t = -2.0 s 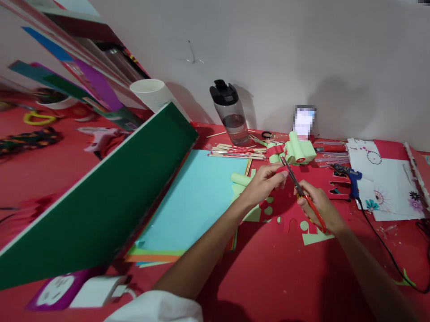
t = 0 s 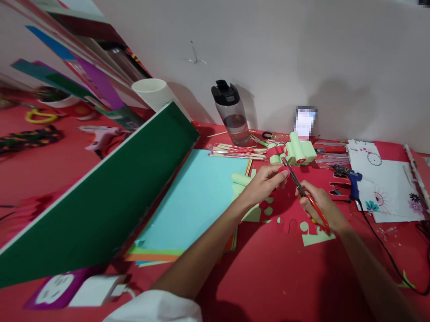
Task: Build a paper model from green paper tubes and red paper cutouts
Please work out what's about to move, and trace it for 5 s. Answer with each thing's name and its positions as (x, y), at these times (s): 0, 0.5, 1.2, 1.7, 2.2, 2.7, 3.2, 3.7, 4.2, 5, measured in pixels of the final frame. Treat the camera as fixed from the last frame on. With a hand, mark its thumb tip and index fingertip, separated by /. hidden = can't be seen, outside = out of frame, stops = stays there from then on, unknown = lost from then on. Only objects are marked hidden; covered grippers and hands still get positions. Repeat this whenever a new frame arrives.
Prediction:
scissors with red and yellow handles: (301, 191) (300, 190) (302, 191) (305, 190) (328, 176) (322, 175) (321, 186) (322, 204) (322, 206) (321, 211)
small red paper circle: (285, 170) (286, 171) (285, 173) (285, 175) hidden hidden hidden hidden hidden (292, 197)
red paper sheet with cutout holes: (294, 201) (294, 201) (294, 201) (294, 201) (294, 201) (312, 214) (316, 233) (319, 257) (316, 276) (307, 264)
left hand: (290, 171)/(284, 188) (291, 172)/(283, 188) (290, 175)/(282, 189) (290, 176)/(282, 189) (281, 173)/(278, 179) (286, 181)/(281, 185) (285, 206)/(276, 211) (287, 231)/(274, 229) (282, 242)/(272, 240) (293, 196)/(279, 203)
right hand: (294, 199)/(297, 199) (294, 197)/(296, 198) (294, 201)/(299, 200) (294, 199)/(304, 200) (320, 182)/(319, 173) (318, 182)/(316, 172) (327, 197)/(322, 191) (334, 213)/(324, 209) (334, 216)/(322, 211) (299, 208)/(295, 198)

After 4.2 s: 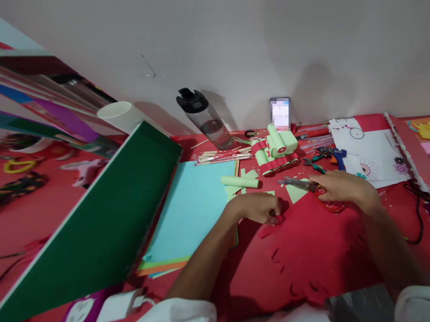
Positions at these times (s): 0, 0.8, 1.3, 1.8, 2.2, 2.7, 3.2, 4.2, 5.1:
small red paper circle: hidden (280, 184) (275, 172) (281, 164) (276, 169) (264, 179) (264, 174) stops
red paper sheet with cutout holes: (314, 248) (307, 239) stops
light green paper tube: (240, 182) (240, 182) (250, 182) (263, 180) (263, 178) (264, 183) (266, 180) stops
left hand: (280, 226)/(270, 227) (280, 183)/(269, 193) (259, 187)/(261, 175) (269, 186)/(267, 178) (278, 189)/(273, 175) (283, 190)/(281, 185) (283, 185)/(285, 174) (285, 184)/(282, 170) (283, 183)/(276, 176)
right hand: (324, 193)/(314, 191) (288, 193)/(283, 185) (279, 173)/(276, 174) (285, 165)/(282, 167) (282, 169)/(277, 172) (274, 180)/(262, 183) (275, 177)/(262, 179) (272, 175)/(258, 172) (273, 179)/(261, 179)

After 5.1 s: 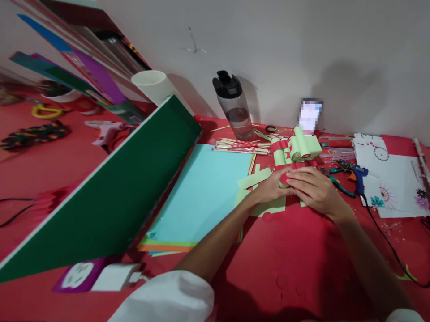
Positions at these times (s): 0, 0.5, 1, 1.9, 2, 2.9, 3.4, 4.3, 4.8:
left hand: (302, 192)/(293, 182) (303, 190)/(302, 171) (300, 187)/(295, 175) (296, 189)/(292, 178) (296, 189)/(293, 178) (301, 193)/(299, 175) (297, 190)/(296, 177) (297, 191)/(301, 172) (296, 191)/(299, 174)
right hand: (293, 186)/(282, 184) (293, 182)/(288, 172) (291, 183)/(285, 176) (289, 183)/(284, 173) (289, 183)/(284, 173) (290, 182)/(286, 168) (290, 184)/(284, 172) stops

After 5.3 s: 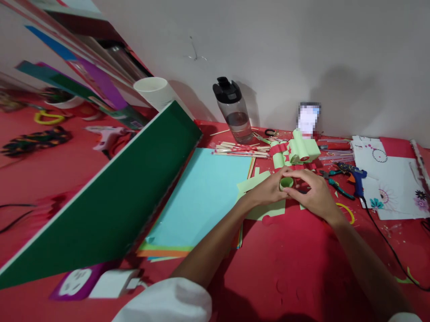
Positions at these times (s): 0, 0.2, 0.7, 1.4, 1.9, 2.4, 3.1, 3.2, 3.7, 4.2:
small red paper circle: (296, 182) (293, 180) (293, 177) (297, 174) (279, 166) (280, 167) (281, 170) (281, 170) (276, 164) (274, 166)
blue hot glue gun: (357, 174) (357, 174) (357, 174) (357, 174) (357, 176) (362, 171) (392, 158) (396, 162) (365, 157) (353, 158)
left hand: (292, 193)/(294, 181) (294, 193)/(295, 180) (298, 199)/(298, 174) (292, 180)/(292, 177) (281, 165)/(278, 165) (282, 168)/(281, 167) (280, 167)/(279, 170) (280, 166)/(278, 169) (278, 162)/(276, 166) (275, 163)/(274, 167)
right hand: (285, 188)/(281, 177) (286, 187)/(283, 178) (297, 178)/(293, 173) (301, 180)/(299, 170) (354, 184)/(366, 195) (354, 182)/(363, 186) (383, 178)/(384, 169) (382, 180)/(379, 170) (358, 161)/(346, 169) (347, 161)/(343, 172)

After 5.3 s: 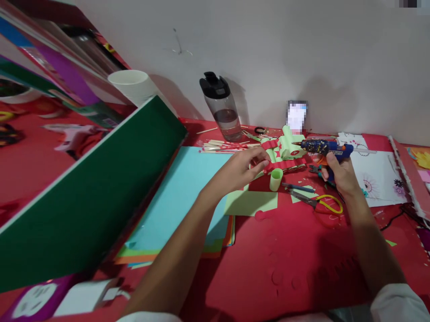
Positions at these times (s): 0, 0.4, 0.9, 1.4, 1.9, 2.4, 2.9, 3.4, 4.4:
small red paper circle: (268, 165) (268, 165) (267, 167) (268, 171) (268, 174) (269, 175) (265, 170) (251, 209) (251, 209)
blue hot glue gun: (332, 148) (332, 149) (324, 161) (319, 162) stops
left hand: (269, 161)/(267, 167) (269, 163)/(267, 166) (267, 168)/(271, 170) (266, 172)/(274, 177) (269, 172)/(275, 176) (270, 174)/(276, 178) (268, 172)/(267, 174) (268, 184)/(273, 175) (282, 187)/(280, 182)
right hand: (325, 151)/(323, 162) (327, 152)/(322, 161) (316, 165)/(316, 171) (311, 166)/(311, 173) (310, 166)/(309, 171) (310, 166)/(311, 174) (311, 168)/(313, 175) stops

